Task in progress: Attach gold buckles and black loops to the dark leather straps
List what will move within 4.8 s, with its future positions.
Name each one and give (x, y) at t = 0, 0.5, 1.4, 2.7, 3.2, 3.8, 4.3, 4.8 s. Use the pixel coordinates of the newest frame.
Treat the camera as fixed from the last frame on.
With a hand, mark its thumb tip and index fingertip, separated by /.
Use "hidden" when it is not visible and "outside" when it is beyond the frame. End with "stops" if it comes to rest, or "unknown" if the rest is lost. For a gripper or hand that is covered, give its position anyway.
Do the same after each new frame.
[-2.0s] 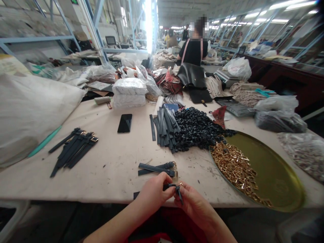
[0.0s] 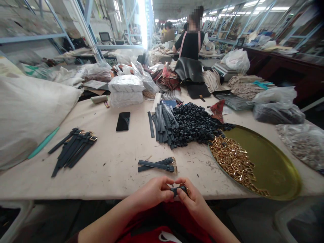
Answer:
dark leather strap with gold buckle: (175, 191) (176, 192) (175, 192) (119, 154) (79, 138) (84, 137) stops
bunch of buckled dark straps: (157, 165) (157, 165) (157, 165) (112, 159) (73, 144) (82, 144) stops
dark leather strap: (151, 125) (151, 125) (151, 125) (151, 125) (151, 125) (145, 127) (169, 169) (180, 169)
left hand: (176, 196)/(180, 193) (175, 197)/(171, 209) (174, 195)/(170, 208) (119, 155)/(120, 144) (91, 138)/(90, 133) (148, 125)/(147, 123) (167, 175)/(172, 174) (187, 167)/(187, 175)
right hand: (179, 189)/(176, 187) (178, 193)/(173, 185) (178, 193)/(171, 182) unknown

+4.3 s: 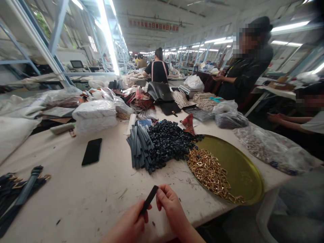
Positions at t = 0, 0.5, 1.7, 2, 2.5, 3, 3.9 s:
dark leather strap: (146, 205) (157, 202) (164, 187) (164, 198) (158, 191) (160, 190) (146, 198)
gold buckle: hidden hidden hidden hidden hidden (190, 154) (155, 201)
black leather loop: hidden hidden (172, 177) (164, 195) hidden hidden hidden
left hand: (143, 215)/(151, 211) (162, 199)/(164, 210) (164, 183)/(168, 193) (163, 199)/(166, 208) (158, 188)/(162, 193) (161, 188)/(161, 194) (153, 199)/(151, 205)
right hand: (159, 188)/(158, 195) (177, 174)/(176, 183) (172, 175)/(171, 173) (165, 195)/(165, 193) (175, 178)/(175, 172) (190, 154)/(192, 157) (158, 199)/(157, 203)

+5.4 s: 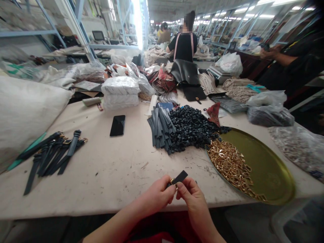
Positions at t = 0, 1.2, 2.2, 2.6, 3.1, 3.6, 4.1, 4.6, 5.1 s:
dark leather strap: (172, 183) (171, 187) (172, 189) (176, 181) (176, 175) (173, 172) (168, 170) (168, 170) (171, 184)
gold buckle: (173, 184) (171, 188) (172, 189) (177, 181) (178, 175) hidden hidden hidden hidden
black leather loop: hidden hidden hidden hidden hidden hidden (186, 144) (177, 170) (178, 181)
left hand: (177, 187)/(176, 193) (172, 188)/(173, 200) (175, 191)/(170, 199) (179, 184)/(172, 191) (179, 177)/(176, 186) (178, 175)/(179, 178) (175, 169)/(174, 175) (173, 169)/(173, 176) (175, 182)/(173, 190)
right hand: (178, 184)/(177, 185) (173, 189)/(172, 187) (176, 190)/(176, 193) (179, 181)/(179, 184) (182, 175)/(181, 177) (185, 168)/(184, 166) (186, 145)/(184, 146) (178, 169)/(177, 166) (183, 174)/(183, 176)

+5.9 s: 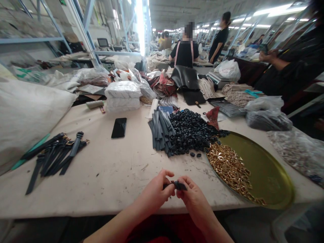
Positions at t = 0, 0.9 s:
dark leather strap: (171, 185) (168, 195)
black leather loop: (177, 185) (172, 195)
left hand: (174, 185)/(174, 179) (172, 200)/(177, 198)
right hand: (182, 180)/(176, 182) (175, 193)/(176, 193)

